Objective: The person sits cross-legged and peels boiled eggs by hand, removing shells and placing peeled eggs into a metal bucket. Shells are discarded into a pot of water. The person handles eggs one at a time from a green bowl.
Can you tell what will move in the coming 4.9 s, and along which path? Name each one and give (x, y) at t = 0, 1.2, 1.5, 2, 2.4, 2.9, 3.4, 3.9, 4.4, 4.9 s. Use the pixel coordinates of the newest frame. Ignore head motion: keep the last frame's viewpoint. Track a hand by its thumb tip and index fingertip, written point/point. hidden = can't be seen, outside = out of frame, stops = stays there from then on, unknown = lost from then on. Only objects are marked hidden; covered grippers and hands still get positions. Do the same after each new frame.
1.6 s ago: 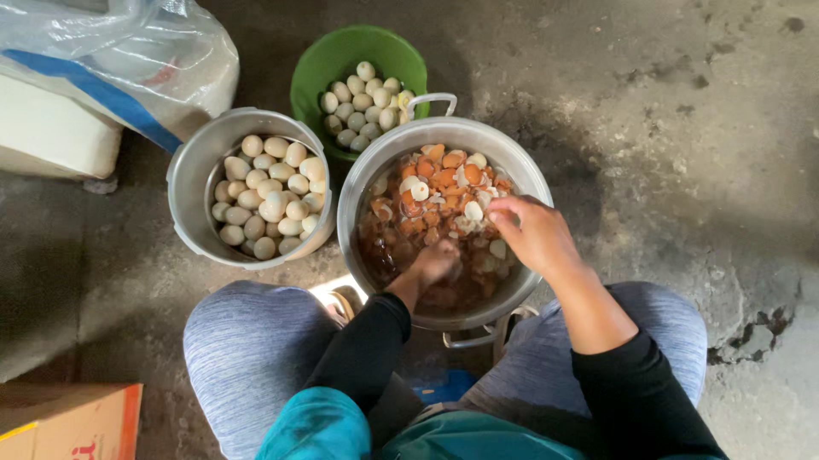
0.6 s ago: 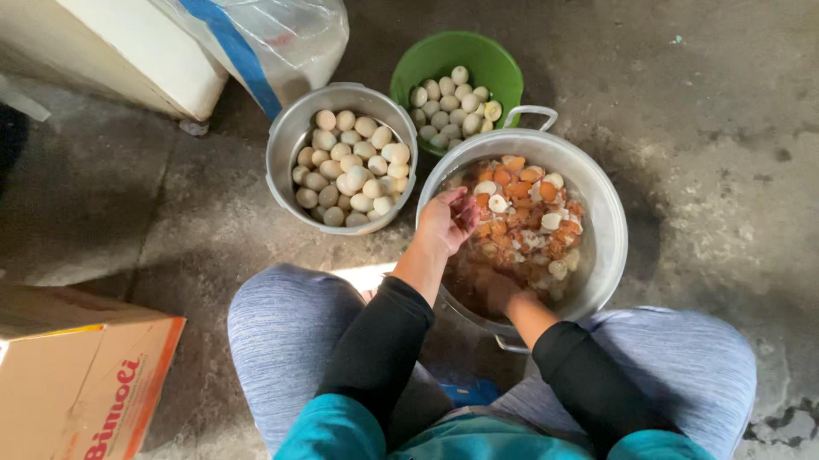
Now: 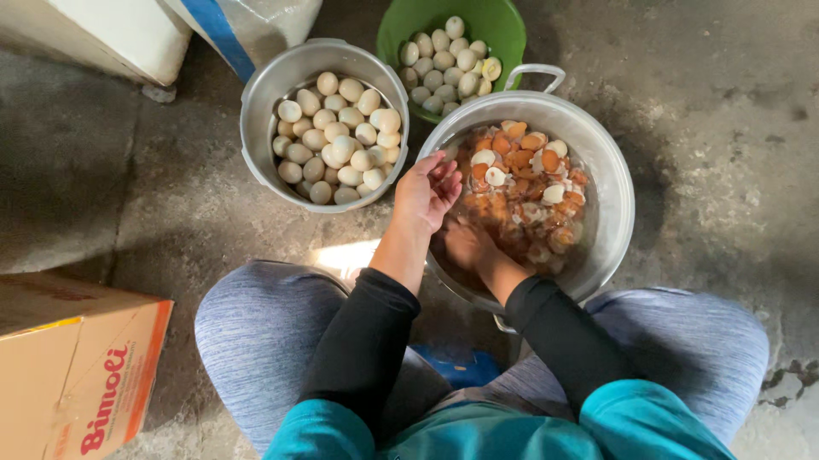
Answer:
left hand: (435, 157)/(441, 155) (437, 157)/(445, 152) (438, 155)/(447, 151) (439, 155)/(447, 153) (446, 165)/(456, 161) (485, 176)/(499, 169) (504, 176)/(521, 167) (498, 177)/(509, 171) (503, 180)/(512, 171) (572, 239)/(583, 184)
right hand: (454, 247)/(449, 243) (474, 278)/(478, 278) (487, 267)/(487, 269) (489, 242)/(485, 223) (467, 281)/(467, 262) (481, 256)/(481, 255) (471, 286)/(481, 265) (473, 271)/(488, 250) (478, 288)/(489, 278) (596, 188)/(564, 212)

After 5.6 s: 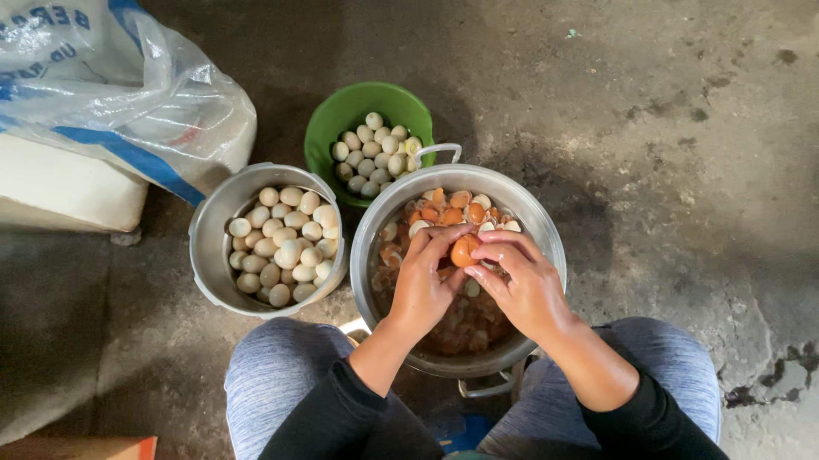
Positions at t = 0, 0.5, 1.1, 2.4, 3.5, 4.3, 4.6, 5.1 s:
boiled egg: (465, 250) (458, 247) (465, 249) (471, 261) (461, 263) (437, 247) (432, 254) (427, 264)
left hand: (469, 271)/(468, 223) (472, 272)/(455, 227) (478, 274)/(464, 228) (464, 261)/(469, 239) (459, 253)/(460, 241) (442, 240)/(443, 235) (428, 304)/(420, 294) (428, 263)/(419, 260)
right hand: (471, 271)/(478, 253) (486, 260)/(492, 242) (492, 253)/(488, 232) (488, 258)/(480, 233) (482, 274)/(473, 242) (494, 261)/(483, 244) (496, 265)/(499, 263) (506, 255)/(504, 261)

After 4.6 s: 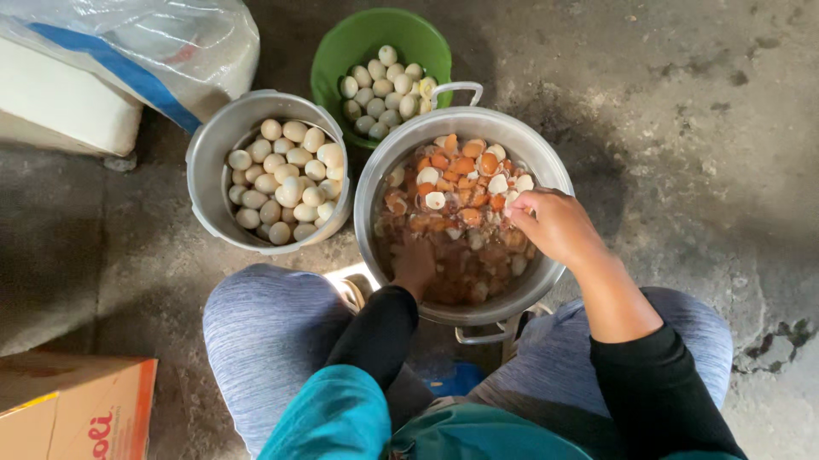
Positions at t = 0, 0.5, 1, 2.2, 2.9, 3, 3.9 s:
brown boiled egg: hidden hidden hidden (447, 250) (464, 225) (464, 227) (473, 208)
left hand: (429, 254)/(421, 244) (434, 211)/(424, 208) (357, 174)/(362, 173) (421, 181)/(419, 173) (448, 221)/(462, 199) (457, 229)/(466, 197) (464, 204)/(469, 187)
right hand: (510, 213)/(512, 213) (515, 209)/(513, 215) (465, 230)/(459, 212) (441, 240)/(440, 241) (470, 245)/(475, 207) (472, 244)/(475, 209) (483, 228)/(489, 185)

